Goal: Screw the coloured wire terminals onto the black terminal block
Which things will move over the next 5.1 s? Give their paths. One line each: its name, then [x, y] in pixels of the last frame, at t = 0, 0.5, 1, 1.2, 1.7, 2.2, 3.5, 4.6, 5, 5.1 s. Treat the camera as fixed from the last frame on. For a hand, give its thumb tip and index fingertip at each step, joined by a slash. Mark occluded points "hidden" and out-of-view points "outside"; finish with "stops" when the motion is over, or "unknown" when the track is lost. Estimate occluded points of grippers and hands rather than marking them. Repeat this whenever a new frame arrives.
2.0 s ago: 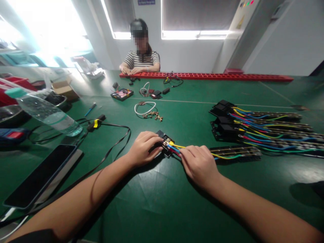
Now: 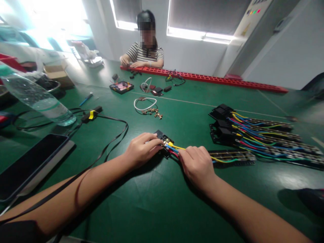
right hand: [180, 153]/[181, 157] [179, 153]/[181, 158] [179, 154]/[180, 158] [179, 154]/[180, 159] [178, 154]/[181, 160] [179, 154]/[181, 161] [178, 154]/[180, 159] [177, 156]/[174, 152] stops

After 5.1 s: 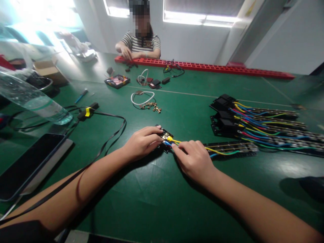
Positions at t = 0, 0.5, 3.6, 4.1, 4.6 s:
black terminal block assembly with coloured wires: [175, 143] [175, 143] [193, 149] [193, 149] [190, 149]

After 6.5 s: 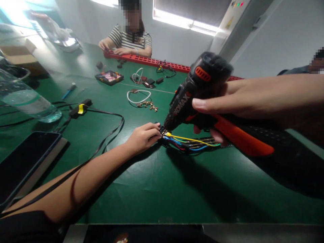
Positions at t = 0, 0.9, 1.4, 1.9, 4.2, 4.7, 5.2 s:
black and orange cordless drill: [215, 105] hidden hidden [201, 107] hidden [195, 110] [197, 108]
left hand: [160, 137]/[161, 137] [160, 136]/[161, 137] [160, 136]/[160, 136] [160, 136]/[159, 136] [160, 136]/[159, 136] [159, 136]/[160, 125] [160, 135]/[158, 118]

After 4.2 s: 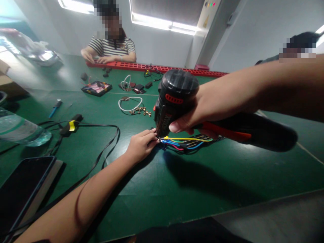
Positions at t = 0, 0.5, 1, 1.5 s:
left hand: [157, 140]/[157, 141] [157, 140]/[156, 130] [157, 140]/[154, 124] [157, 140]/[155, 128]

